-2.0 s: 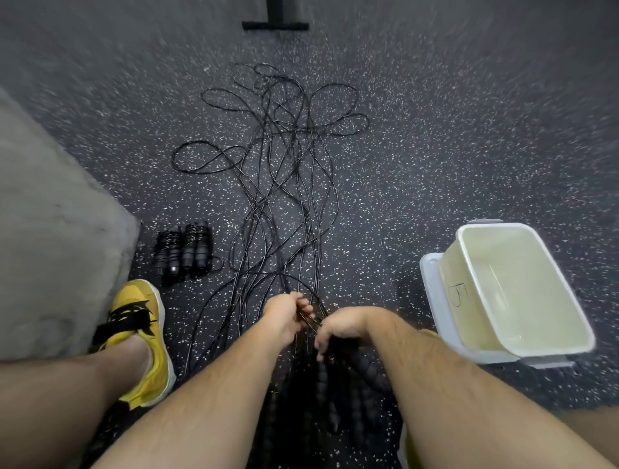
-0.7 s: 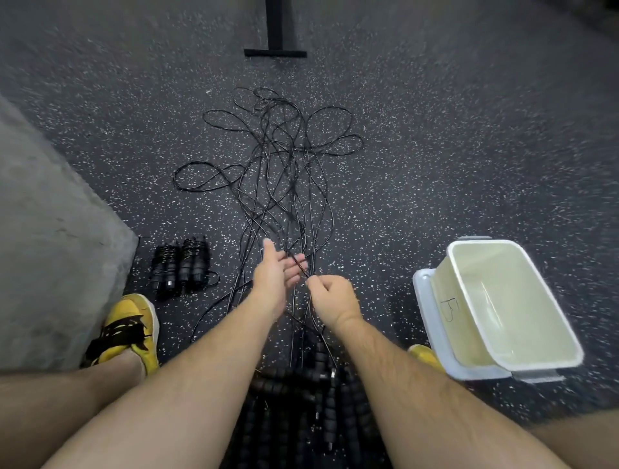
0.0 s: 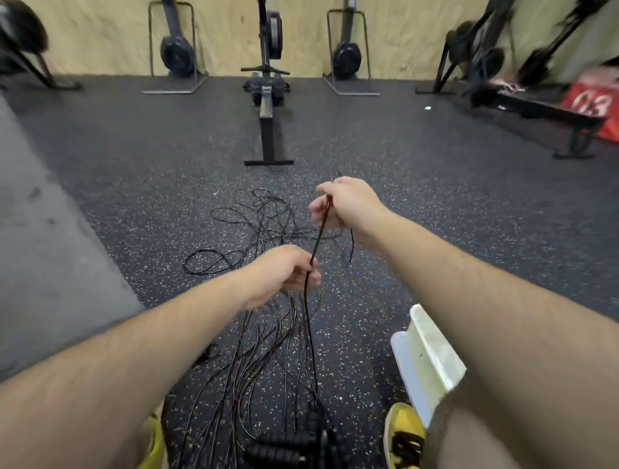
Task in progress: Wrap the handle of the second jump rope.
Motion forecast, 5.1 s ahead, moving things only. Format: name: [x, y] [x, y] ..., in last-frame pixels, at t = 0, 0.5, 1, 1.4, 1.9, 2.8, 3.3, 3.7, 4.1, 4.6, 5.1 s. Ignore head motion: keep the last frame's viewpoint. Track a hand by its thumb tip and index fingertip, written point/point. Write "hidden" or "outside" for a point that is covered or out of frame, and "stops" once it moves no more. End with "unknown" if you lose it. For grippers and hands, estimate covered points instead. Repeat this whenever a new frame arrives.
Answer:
black jump rope with foam handles: [311, 261] [302, 242] [242, 218] [261, 227] [262, 203] [263, 211] [282, 223] [275, 218] [266, 235] [273, 234] [296, 251]
left hand: [305, 267]/[317, 266] [268, 160]/[294, 181] [262, 187]/[283, 187] [260, 227]/[279, 229] [281, 194]/[286, 207] [280, 188]/[292, 199] [298, 230]/[306, 234] [272, 166]/[287, 173] [271, 174]/[293, 187] [275, 173]/[287, 187] [296, 227]/[305, 233]
right hand: [326, 190]/[320, 191] [292, 230]/[286, 237] [284, 202]/[298, 164] [301, 199]/[299, 213] [298, 175]/[287, 158] [301, 204]/[289, 185] [300, 160]/[293, 172] [264, 254]/[267, 232] [269, 179]/[266, 209] [270, 218]/[275, 225] [280, 172]/[281, 189]

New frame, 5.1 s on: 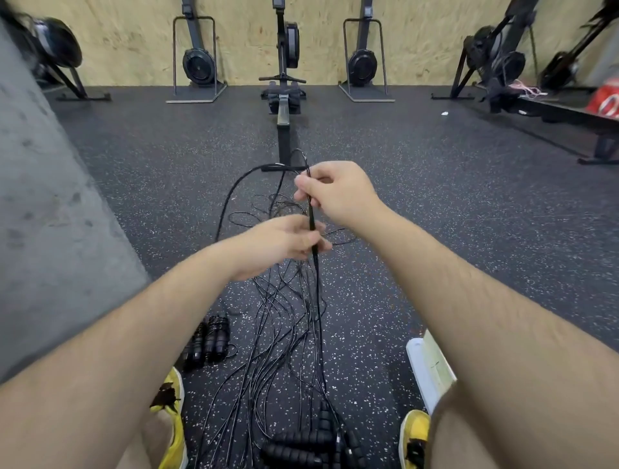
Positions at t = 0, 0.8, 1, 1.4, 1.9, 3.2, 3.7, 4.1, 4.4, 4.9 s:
black jump rope with foam handles: [315, 253] [325, 254] [320, 265] [308, 261] [302, 284] [298, 288] [293, 272] [311, 287] [322, 289] [283, 273]
left hand: [316, 230]/[324, 236] [324, 221]/[335, 224] [321, 235]/[331, 241] [293, 184]/[301, 193] [316, 239]/[321, 245] [314, 239]/[312, 248] [306, 210]/[311, 218] [324, 244]/[331, 242] [327, 223]/[329, 232] [301, 194]/[311, 200]
right hand: [302, 178]/[302, 194] [315, 187]/[328, 204] [309, 192]/[323, 208] [314, 238]/[304, 229] [308, 179]/[311, 194] [323, 181]/[311, 185] [315, 251]/[316, 250] [326, 199]/[327, 204] [336, 200]/[329, 194] [304, 246]/[306, 247]

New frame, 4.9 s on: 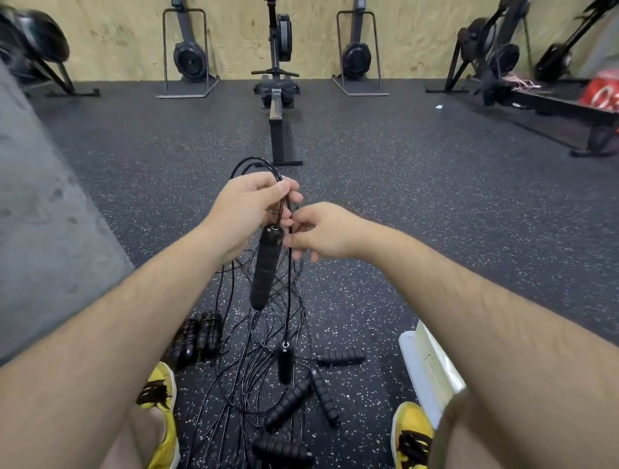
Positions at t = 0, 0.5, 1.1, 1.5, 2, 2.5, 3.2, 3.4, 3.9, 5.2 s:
black jump rope with foam handles: [268, 268] [292, 282] [273, 275] [291, 287] [280, 261] [304, 257] [284, 210] [283, 213] [284, 211] [223, 183]
left hand: [286, 187]/[296, 193] [294, 226]/[301, 230] [274, 203]/[283, 206] [291, 234]/[296, 239] [270, 188]/[281, 195] [263, 236]/[276, 192] [266, 234]/[252, 198] [269, 239]/[264, 198] [276, 237]/[273, 191] [232, 217]/[205, 179]
right hand: [289, 241]/[292, 242] [294, 185]/[296, 193] [284, 222]/[284, 226] [287, 183]/[283, 187] [258, 265]/[264, 245] [269, 257]/[287, 250] [303, 237]/[304, 188] [302, 232]/[302, 196] [290, 223]/[303, 206] [216, 222]/[217, 222]

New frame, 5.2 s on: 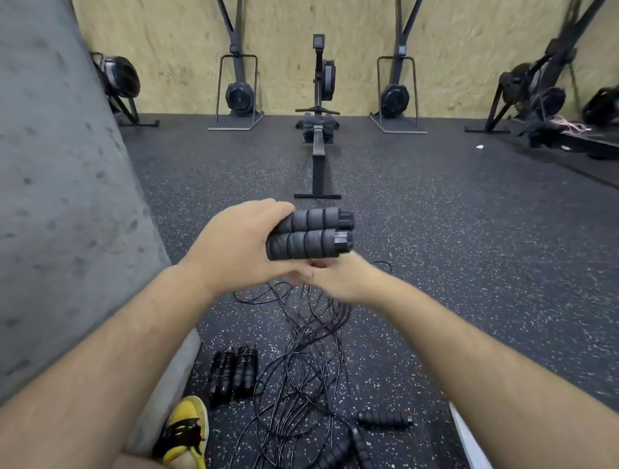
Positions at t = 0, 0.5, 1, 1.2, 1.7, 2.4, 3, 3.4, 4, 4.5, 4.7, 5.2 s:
black jump rope with foam handles: [302, 234] [336, 243] [351, 236] [347, 240] [348, 250] [343, 261] [356, 253] [347, 233] [330, 246] [358, 276] [353, 252] [332, 232]
left hand: [314, 272]/[286, 229] [338, 270]/[312, 230] [370, 255]/[332, 220] [358, 259]/[323, 223] [355, 275]/[322, 234] [353, 283]/[321, 252] [374, 281]/[352, 238] [364, 258]/[330, 226] [335, 265]/[302, 239] [375, 303]/[350, 263] [376, 281]/[343, 247] [349, 254]/[312, 225]
right hand: [290, 271]/[288, 270] [365, 206]/[347, 237] [373, 201]/[356, 227] [370, 220]/[376, 247] [363, 260]/[387, 254] [362, 258]/[362, 258] [381, 258]/[367, 250] [356, 264]/[353, 285] [360, 258]/[376, 266] [388, 232]/[389, 244] [370, 267]/[348, 267] [350, 264]/[344, 283]

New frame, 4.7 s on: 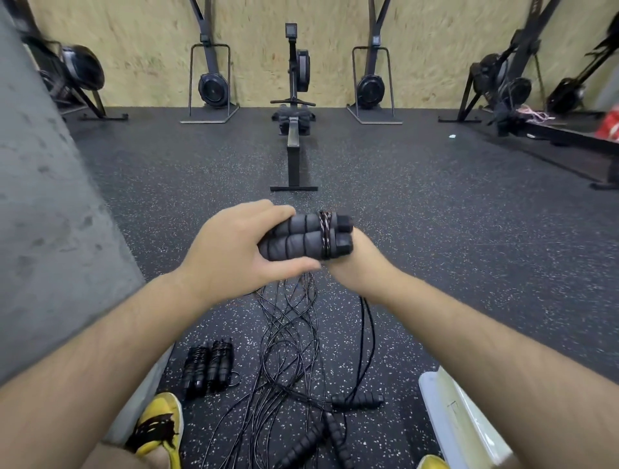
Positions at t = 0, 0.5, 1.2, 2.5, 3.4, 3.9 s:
black jump rope with foam handles: [302, 238] [281, 219] [282, 229] [292, 219] [284, 248] [325, 275]
left hand: [318, 263]/[289, 233] [297, 239]/[263, 213] [298, 250]/[264, 224] [298, 244]/[285, 205] [286, 270]/[277, 238] [325, 295]/[320, 255]
right hand: [323, 252]/[301, 253] [299, 249]/[296, 269] [315, 244]/[336, 260] [309, 233]/[304, 251] [306, 237]/[314, 243] [323, 245]/[325, 247]

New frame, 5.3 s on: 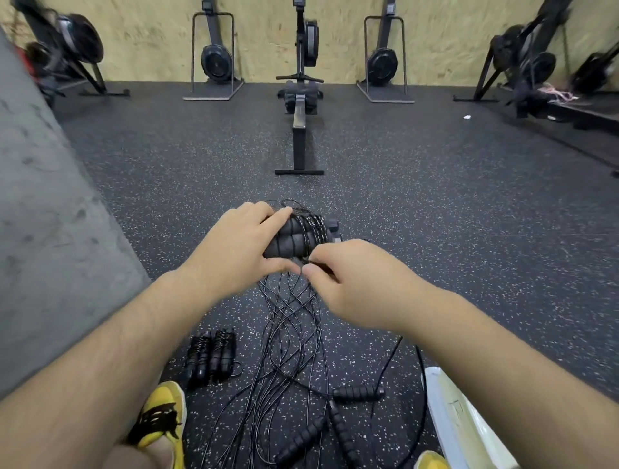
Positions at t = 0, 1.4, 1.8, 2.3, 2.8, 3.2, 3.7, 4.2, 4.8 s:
black jump rope with foam handles: [295, 235] [304, 235] [299, 249] [346, 273] [309, 246] [300, 251] [348, 283] [317, 232] [283, 182]
left hand: [303, 263]/[283, 211] [299, 267]/[294, 216] [291, 282]/[295, 228] [315, 312]/[331, 255] [304, 283]/[300, 225] [288, 285]/[285, 230] [324, 320]/[327, 261] [321, 261]/[297, 215] [279, 207]/[298, 169]
right hand: [303, 264]/[328, 283] [302, 264]/[295, 293] [320, 251]/[334, 266] [347, 231]/[347, 241] [296, 277]/[290, 297] [291, 294]/[309, 316] [340, 227]/[347, 234] [294, 282]/[282, 280] [285, 247]/[287, 235]

